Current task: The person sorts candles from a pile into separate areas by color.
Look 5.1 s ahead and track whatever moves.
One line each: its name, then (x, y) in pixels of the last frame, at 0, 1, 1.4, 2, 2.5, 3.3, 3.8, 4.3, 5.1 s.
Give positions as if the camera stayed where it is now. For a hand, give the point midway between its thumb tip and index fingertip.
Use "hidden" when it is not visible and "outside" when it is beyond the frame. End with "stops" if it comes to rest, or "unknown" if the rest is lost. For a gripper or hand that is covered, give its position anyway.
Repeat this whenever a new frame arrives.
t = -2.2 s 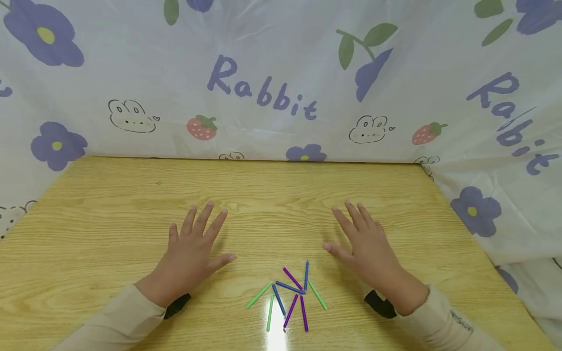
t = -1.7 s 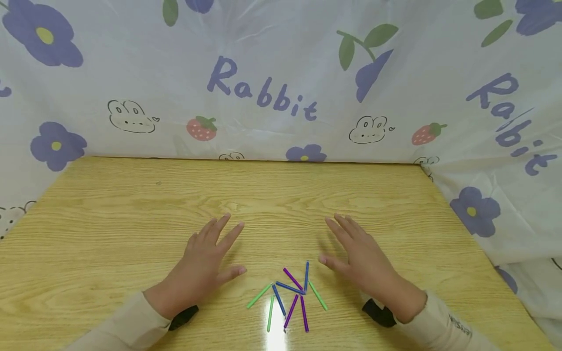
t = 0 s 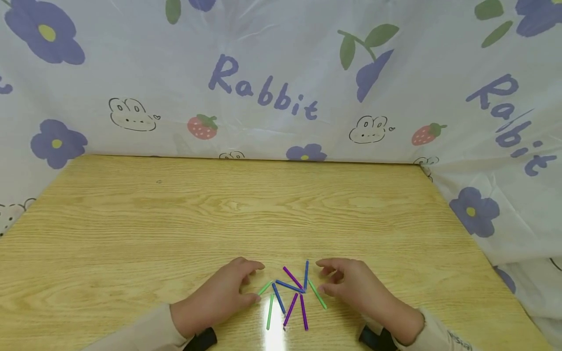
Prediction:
green candle: (317, 294) (317, 293) (318, 292) (320, 292) (321, 273) (325, 238) (322, 229) (314, 219) (303, 209)
left hand: (256, 281) (255, 289) (253, 290) stops
right hand: (308, 275) (308, 292) (310, 292) (312, 293) (315, 274) (319, 239) (316, 229) (308, 220) (298, 210)

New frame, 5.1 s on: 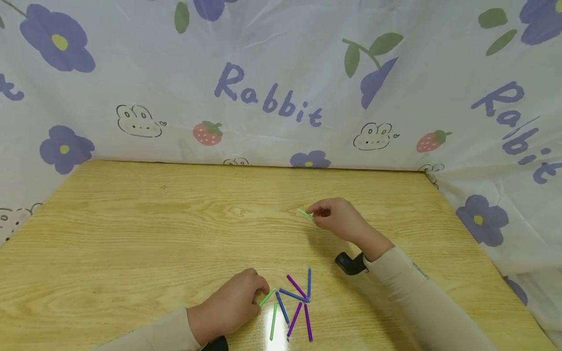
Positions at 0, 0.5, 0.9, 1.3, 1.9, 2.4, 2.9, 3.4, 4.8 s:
green candle: (307, 214) (301, 209) (296, 206) (290, 204) (282, 202) stops
right hand: (302, 216) (295, 209) (290, 207) (286, 205) (279, 202) (277, 204) (278, 203) (277, 203) (274, 183)

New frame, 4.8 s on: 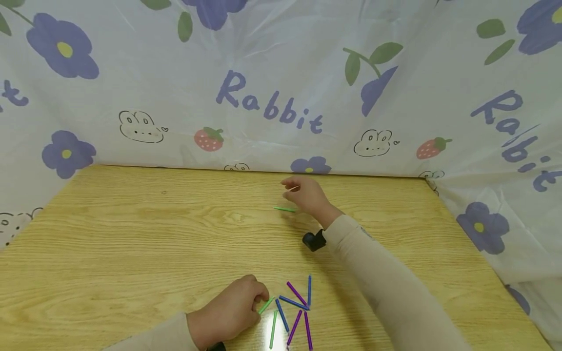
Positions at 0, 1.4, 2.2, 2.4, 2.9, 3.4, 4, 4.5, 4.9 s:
green candle: (264, 307) (264, 307) (265, 307) (265, 308) (264, 307) (263, 303) (261, 302) (259, 300) (257, 292)
left hand: (253, 307) (252, 307) (253, 308) (254, 309) (252, 308) (251, 305) (250, 303) (250, 300) (246, 292)
right hand: (275, 188) (279, 221) (279, 245) (278, 251) (276, 272) (273, 293) (267, 313) (265, 317) (264, 319)

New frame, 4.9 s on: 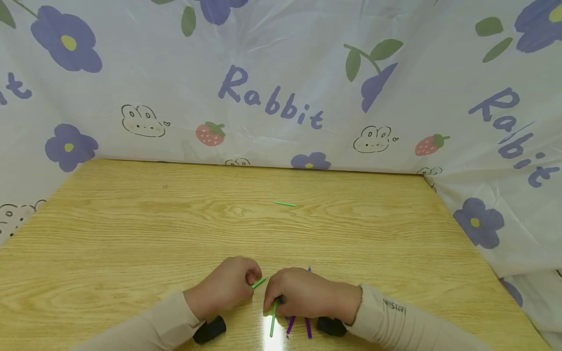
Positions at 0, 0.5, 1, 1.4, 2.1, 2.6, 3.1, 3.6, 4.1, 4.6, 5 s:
green candle: (257, 284) (254, 271) (255, 257) (257, 240) (261, 217) (267, 208) (271, 206) (274, 205) (277, 205) stops
left hand: (247, 284) (244, 271) (246, 256) (248, 239) (255, 217) (261, 209) (265, 204) (268, 204) stops

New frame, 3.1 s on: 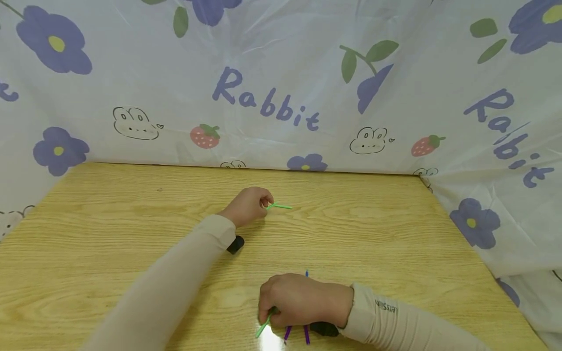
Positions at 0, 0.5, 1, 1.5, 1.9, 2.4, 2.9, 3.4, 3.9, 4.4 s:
green candle: (267, 209) (270, 208) (273, 208) (275, 209) stops

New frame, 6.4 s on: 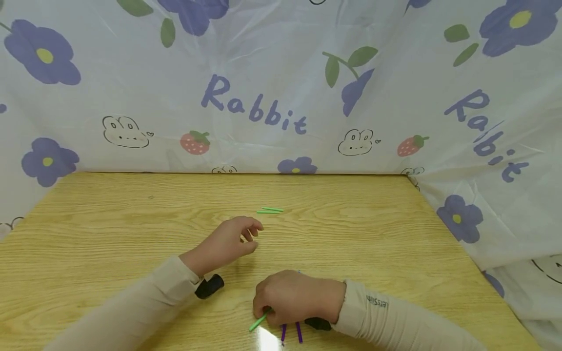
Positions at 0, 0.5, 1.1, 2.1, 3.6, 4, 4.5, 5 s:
green candle: (259, 321) (262, 317) (264, 316) (279, 276) (280, 245) (279, 235) (277, 226) (274, 220)
left hand: (253, 235) (252, 245) (250, 273) (253, 285) (272, 277) (274, 282) (275, 286) (276, 287)
right hand: (258, 314) (262, 310) (263, 309) (278, 273) (277, 243) (276, 235) (272, 226) (270, 220)

